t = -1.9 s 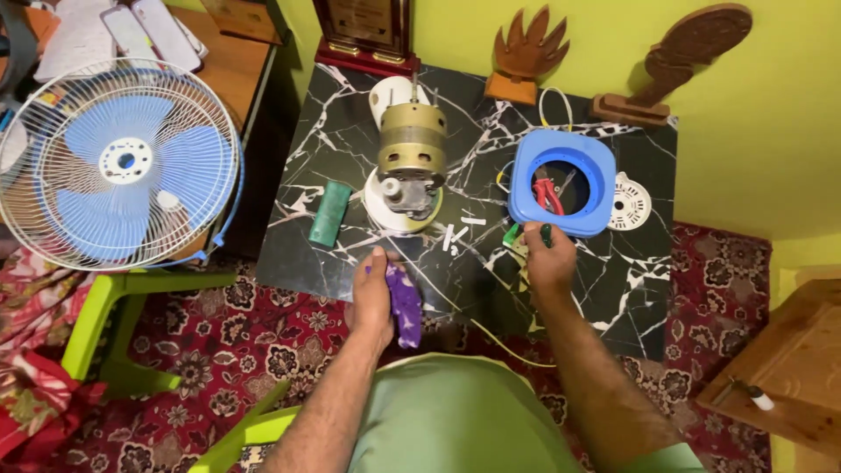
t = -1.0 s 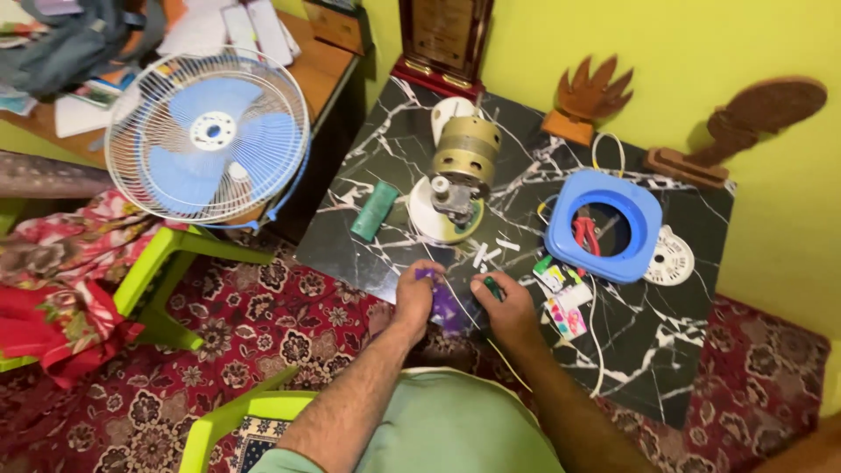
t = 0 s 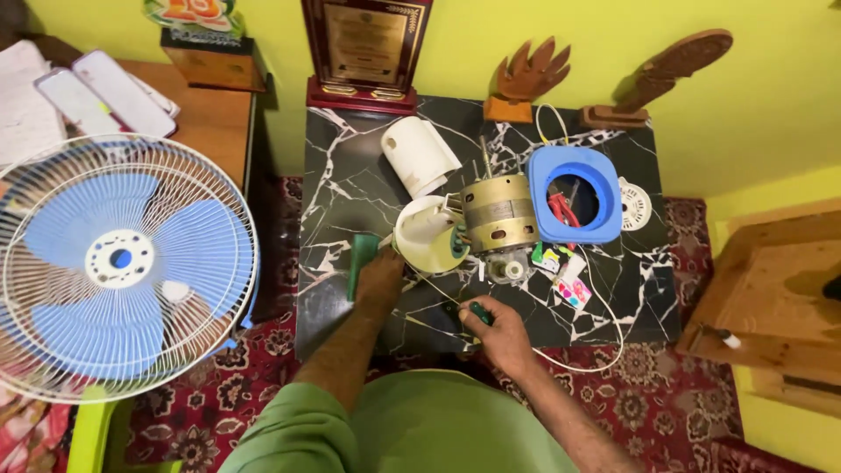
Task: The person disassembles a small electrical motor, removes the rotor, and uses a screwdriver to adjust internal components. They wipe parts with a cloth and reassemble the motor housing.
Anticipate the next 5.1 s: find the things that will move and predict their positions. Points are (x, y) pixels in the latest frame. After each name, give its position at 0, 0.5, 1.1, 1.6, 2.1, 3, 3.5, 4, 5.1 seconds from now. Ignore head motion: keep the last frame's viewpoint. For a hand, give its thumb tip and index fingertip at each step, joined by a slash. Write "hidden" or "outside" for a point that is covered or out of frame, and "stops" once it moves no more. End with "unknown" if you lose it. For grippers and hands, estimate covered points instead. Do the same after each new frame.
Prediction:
purple cloth: hidden hidden (490, 318) (507, 331) (471, 303) (454, 298) (410, 294) (459, 311) (466, 347)
green-handled screwdriver: (480, 313) (485, 297) (523, 297) (546, 300) (601, 250) (563, 195) (561, 269) (559, 281) (507, 282)
left hand: (396, 271)/(402, 256) (403, 269)/(399, 260) (499, 315)/(499, 298) (517, 323)/(523, 311) (513, 302)/(484, 265) (478, 280)/(465, 266) (391, 260)/(403, 270) (455, 271)/(456, 288) (459, 297)/(456, 293)
right hand: (461, 313)/(462, 309) (467, 299)/(466, 299) (505, 304)/(500, 308) (526, 310)/(524, 314) (568, 254)/(564, 252) (532, 209)/(524, 198) (539, 271)/(538, 265) (542, 285)/(541, 280) (502, 287)/(504, 276)

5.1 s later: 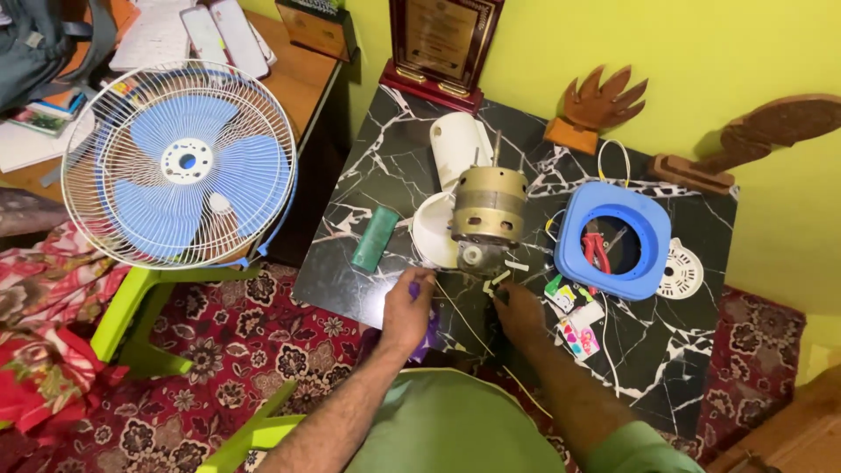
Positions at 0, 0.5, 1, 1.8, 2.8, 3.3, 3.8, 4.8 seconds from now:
purple cloth: (424, 328) (420, 272) (420, 264) (424, 265) stops
green-handled screwdriver: (502, 296) (565, 285) (527, 279) (511, 287) (532, 234) (518, 232) (521, 233) (516, 242)
left hand: (433, 279)/(434, 277) (461, 282)/(439, 236) (457, 272)/(448, 238) stops
right hand: (495, 298)/(501, 289) (535, 271)/(540, 263) (496, 271)/(502, 260) (483, 273)/(487, 262) (519, 255)/(506, 237) (529, 238)/(530, 221) (533, 235)/(537, 216) (520, 252)/(537, 231)

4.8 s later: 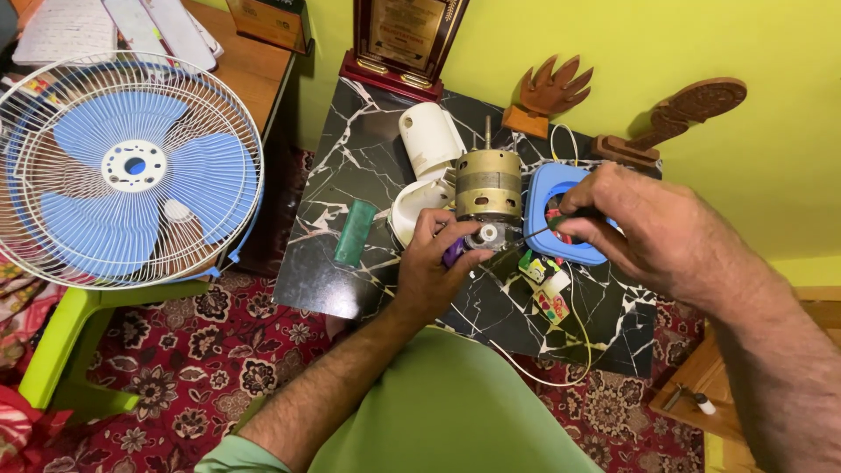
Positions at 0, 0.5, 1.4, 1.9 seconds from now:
right hand: (566, 232)/(578, 212) (562, 251)/(573, 215) (583, 235)/(592, 207) (570, 237)/(579, 214)

